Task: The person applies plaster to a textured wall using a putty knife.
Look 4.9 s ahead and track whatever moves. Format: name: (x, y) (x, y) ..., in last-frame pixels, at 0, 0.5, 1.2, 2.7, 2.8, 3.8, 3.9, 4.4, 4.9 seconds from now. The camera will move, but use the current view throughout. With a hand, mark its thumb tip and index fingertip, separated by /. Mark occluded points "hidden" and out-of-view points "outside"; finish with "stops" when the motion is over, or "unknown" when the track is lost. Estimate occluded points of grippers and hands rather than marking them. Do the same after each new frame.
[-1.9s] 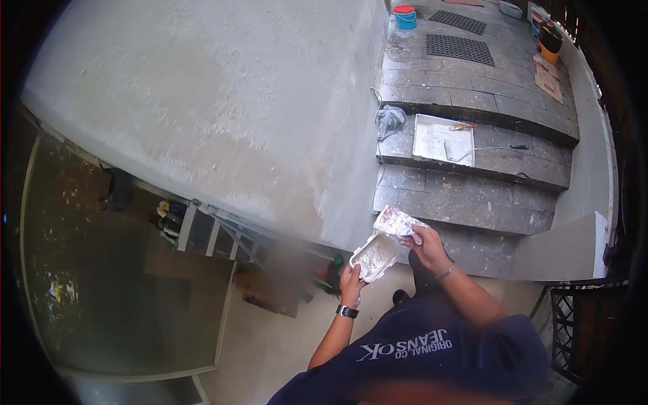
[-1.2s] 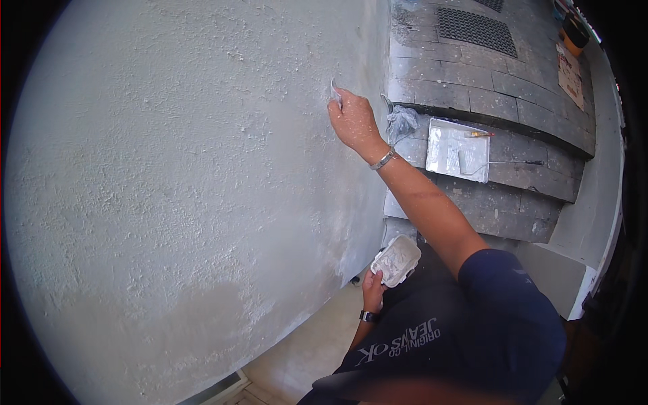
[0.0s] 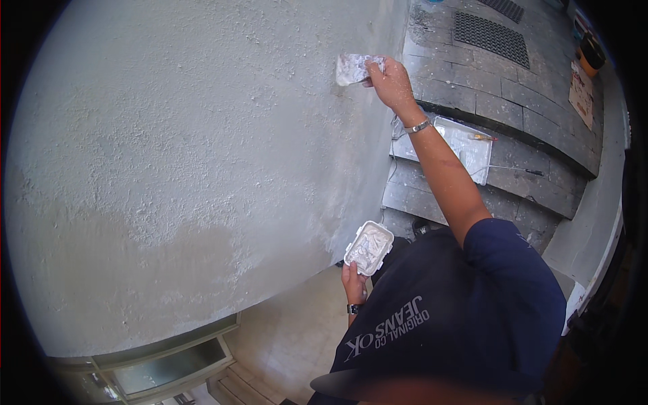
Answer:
white plastic plaster container: (369, 248) (368, 250) (371, 253) (375, 252) (375, 252) (376, 253) (378, 252) (382, 255) (390, 280)
metal putty knife: (358, 69) (371, 104) (346, 126) (346, 101) (348, 119) (361, 134) (370, 113) (361, 63) (350, 94)
left hand: (351, 261)/(353, 253) (351, 264)/(352, 255) (354, 266)/(355, 257) (358, 267)/(359, 258) (358, 267)/(360, 258) (359, 268)/(361, 259) (360, 268)/(361, 258) (368, 272)/(368, 262) (387, 304)/(380, 298)
right hand: (362, 67)/(362, 69) (374, 108)/(375, 104) (360, 127)/(357, 117) (357, 114)/(353, 103) (360, 133)/(355, 122) (366, 142)/(361, 132) (375, 114)/(378, 111) (366, 74)/(363, 63) (353, 86)/(353, 90)

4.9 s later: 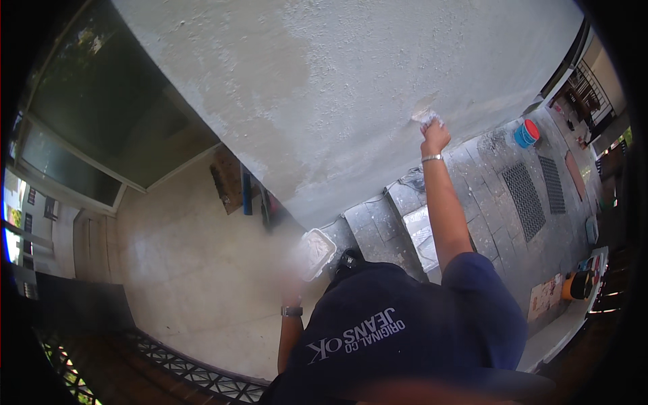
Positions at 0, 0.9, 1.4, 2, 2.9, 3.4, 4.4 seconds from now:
white plastic plaster container: (313, 254) (309, 307) (317, 305) (314, 302) (318, 300) (318, 306) (313, 303)
metal putty knife: (426, 118) (436, 103) (429, 103) (444, 89) (387, 130) (408, 131) (335, 288)
left hand: (293, 269)/(292, 260) (297, 322)/(293, 311) (310, 319)/(303, 308) (303, 316)/(299, 305) (305, 315)/(302, 303) (304, 320)/(303, 309) (291, 314)/(295, 305)
right hand: (434, 117)/(430, 119) (440, 102)/(438, 106) (422, 109)/(424, 109) (456, 96)/(448, 94) (394, 137)/(396, 132) (413, 140)/(414, 133) (354, 285)/(342, 282)

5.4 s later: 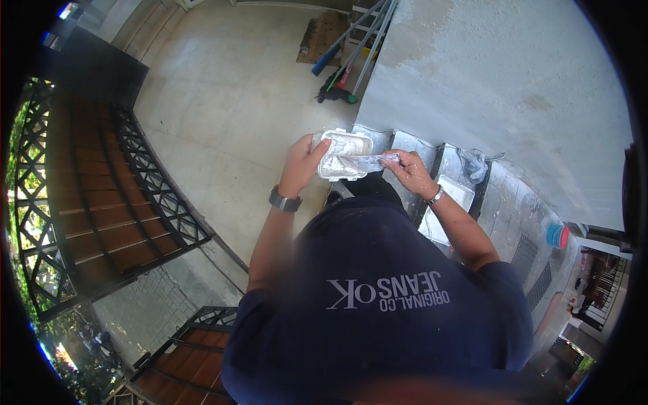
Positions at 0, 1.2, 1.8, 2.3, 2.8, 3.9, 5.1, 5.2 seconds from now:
white plastic plaster container: (343, 155) (380, 110) (366, 98) (336, 111) (334, 147) (356, 107) (336, 109) (336, 105)
metal putty knife: (367, 161) (421, 110) (478, 17) (511, 26) (458, 38) (496, 20) (505, 46) (507, 52)
left hand: (325, 140)/(327, 142) (358, 105)/(363, 108) (346, 88)/(351, 92) (321, 115)/(321, 111) (315, 150)/(319, 146) (342, 105)/(341, 101) (335, 127)/(322, 104) (342, 118)/(329, 102)
right hand: (386, 162)/(382, 157) (431, 129)/(427, 123) (462, 37)/(472, 23) (498, 48)/(506, 34) (457, 53)/(458, 39) (491, 39)/(497, 30) (513, 66)/(510, 62) (516, 71)/(512, 66)

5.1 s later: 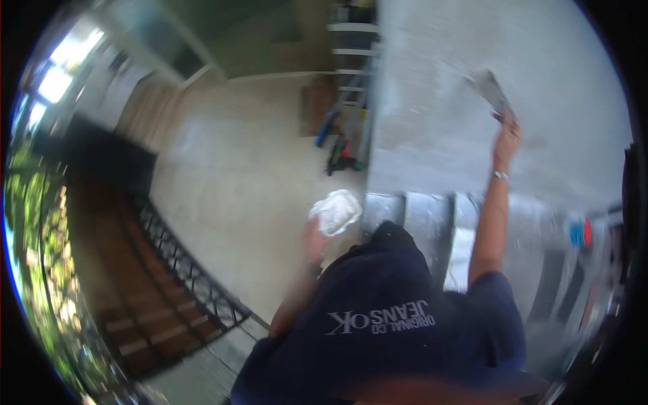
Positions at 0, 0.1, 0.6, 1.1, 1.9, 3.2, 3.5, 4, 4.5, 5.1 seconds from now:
white plastic plaster container: (335, 213) (334, 212) (344, 209) (330, 215) (333, 215) (339, 217) (339, 221) (332, 223) stops
metal putty knife: (492, 93) (496, 99) (527, 121) (483, 69) (461, 90) (494, 81) (451, 106) (467, 75) (429, 66) (467, 87)
left hand: (337, 231)/(321, 211) (341, 226)/(327, 208) (325, 214)/(331, 211) (312, 225)/(316, 215) (316, 223)/(321, 215) (321, 220)/(325, 211) (322, 228)/(326, 218) (314, 227)/(318, 219) (314, 229)/(318, 221) (316, 232)/(320, 225)
right hand: (505, 116)/(501, 109) (509, 121)/(504, 114) (524, 137)/(531, 128) (481, 95)/(479, 76) (458, 117)/(459, 96) (483, 102)/(488, 82) (459, 121)/(460, 110) (474, 93)/(478, 89) (441, 91)/(434, 78) (476, 116)/(476, 101)

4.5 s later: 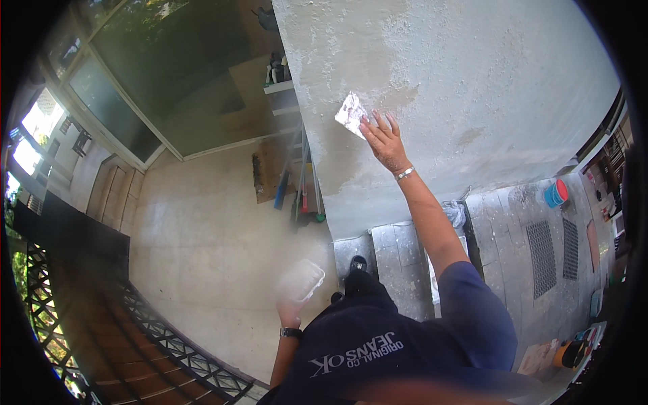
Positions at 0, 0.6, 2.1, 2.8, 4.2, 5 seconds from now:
white plastic plaster container: (302, 281) (306, 282) (324, 293) hidden (336, 279) (323, 272)
metal putty knife: (353, 115) (389, 125) (402, 125) (381, 97) (361, 271) (349, 272)
left hand: (288, 288)/(290, 280) (290, 291)/(293, 284) (305, 303)/(311, 293) unknown
right hand: (369, 135)/(359, 126) (404, 148)/(399, 136) (396, 160)/(389, 144) (379, 127)/(376, 107) (376, 268)/(370, 264) (366, 270)/(359, 267)

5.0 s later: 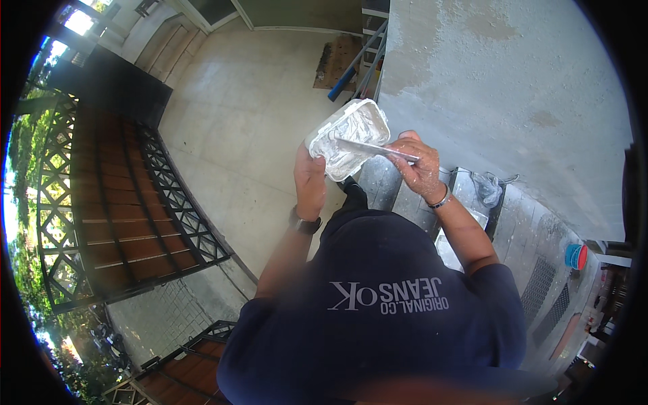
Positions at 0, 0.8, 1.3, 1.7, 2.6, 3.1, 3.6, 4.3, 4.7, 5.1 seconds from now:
white plastic plaster container: (348, 138) (347, 154) (356, 146) (352, 125) (358, 129) (336, 153) (327, 164) (335, 125) (326, 138) (327, 136)
metal putty knife: (375, 150) (383, 152) (390, 151) (375, 151) (462, 90) (442, 29) (447, 41) (466, 25) (436, 51) (449, 28)
left hand: (317, 155)/(318, 133) (332, 153)/(328, 134) (341, 153)/(334, 131) (351, 140)/(334, 123) (335, 135)/(339, 130) (312, 158)/(319, 153) (322, 172)/(314, 160) (309, 126)/(317, 126) (309, 138)/(311, 137) (309, 139)/(310, 136)
right hand: (392, 158)/(387, 149) (397, 157)/(394, 150) (395, 154)/(396, 150) (382, 153)/(381, 151) (472, 111)/(468, 101) (451, 64)/(444, 43) (466, 52)/(464, 43) (466, 47)/(462, 28) (436, 70)/(432, 54) (441, 53)/(440, 32)

